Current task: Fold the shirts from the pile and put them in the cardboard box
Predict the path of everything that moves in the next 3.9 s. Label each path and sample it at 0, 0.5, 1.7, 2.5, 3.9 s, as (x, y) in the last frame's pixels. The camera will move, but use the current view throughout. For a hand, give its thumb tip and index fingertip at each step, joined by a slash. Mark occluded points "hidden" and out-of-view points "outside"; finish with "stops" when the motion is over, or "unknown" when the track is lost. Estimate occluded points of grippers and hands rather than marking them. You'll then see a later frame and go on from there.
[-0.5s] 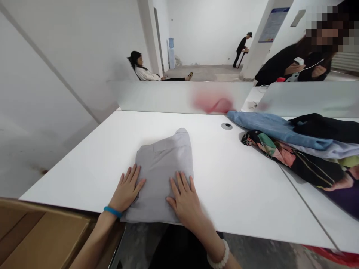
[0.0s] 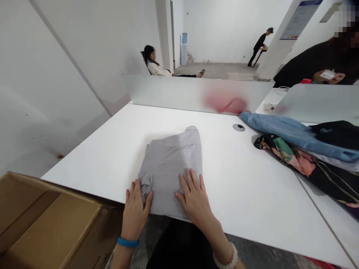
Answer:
light grey shirt: (169, 173) (191, 168) (191, 166) (189, 164) (194, 172)
left hand: (149, 197)/(141, 180) (172, 177)/(165, 172) (180, 177)/(172, 163) (218, 179)/(217, 162) (185, 146)/(179, 141)
right hand: (176, 192)/(180, 175) (198, 186)/(202, 171) (198, 187)/(202, 171) (209, 194)/(213, 180) (220, 195)/(218, 187)

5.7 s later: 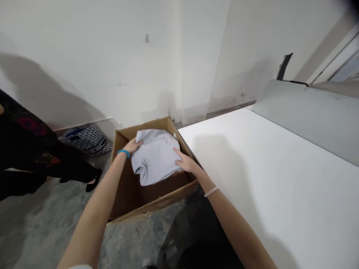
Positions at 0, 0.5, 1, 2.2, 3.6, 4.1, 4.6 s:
light grey shirt: (156, 155) (160, 161) (164, 166) hidden hidden hidden hidden
black floral shirt: hidden hidden hidden hidden (308, 230) (271, 200) (289, 237)
right hand: (176, 163)/(173, 150) (181, 174)/(178, 173) (183, 173)/(179, 170) unknown

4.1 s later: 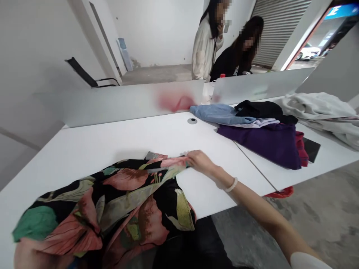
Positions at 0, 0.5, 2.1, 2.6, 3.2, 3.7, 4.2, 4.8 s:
black floral shirt: (115, 205) (151, 198) (130, 226) (125, 218) (150, 202) (154, 200) (157, 197) (162, 194)
right hand: (185, 164)/(184, 158) (230, 140)/(231, 137) (167, 183)/(157, 168) (185, 159)/(180, 161) (178, 149)/(169, 147) (187, 131)/(183, 128) (176, 141)/(171, 139) (186, 152)/(183, 150)

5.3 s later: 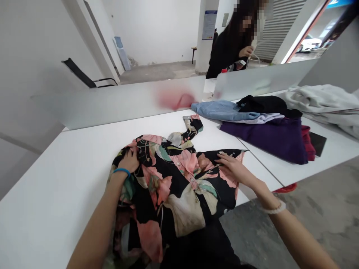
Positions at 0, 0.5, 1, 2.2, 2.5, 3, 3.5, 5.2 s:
black floral shirt: (167, 187) (161, 194) (156, 190) (150, 196) (154, 194) (153, 195) (148, 202) (144, 179)
left hand: (137, 158)/(137, 148) (138, 147)/(135, 136) (159, 206)/(153, 188) (102, 225)/(108, 215) (127, 172)/(123, 167) (118, 176)/(114, 176) (82, 189)/(85, 182) (68, 130)/(57, 119)
right hand: (220, 166)/(216, 163) (227, 227)/(217, 224) (187, 142)/(183, 134) (194, 135)/(192, 130) (177, 146)/(172, 146) (169, 143)/(168, 139) (160, 148)/(162, 147) (177, 99)/(181, 91)

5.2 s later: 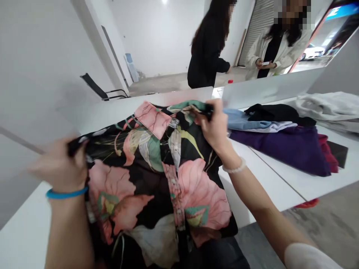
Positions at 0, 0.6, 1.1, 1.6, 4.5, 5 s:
black floral shirt: (160, 187) (165, 199) (164, 201) (160, 199) (153, 187) (151, 187)
left hand: (93, 138)/(83, 128) (163, 158)/(158, 161) (163, 157)/(162, 160) (159, 159)/(158, 151) unknown
right hand: (193, 110)/(196, 102) (177, 159)/(169, 154) (175, 162)/(165, 157) (209, 144)/(201, 138) (264, 181)/(260, 171) (264, 162)/(261, 157)

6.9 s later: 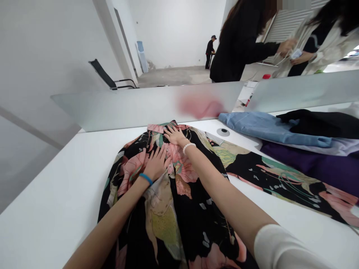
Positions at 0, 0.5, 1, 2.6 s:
black floral shirt: (171, 191) (170, 199) (167, 201) (169, 196)
left hand: (169, 161)/(169, 153) outside/(70, 254) (20, 240)/(34, 220) (61, 198)/(57, 189)

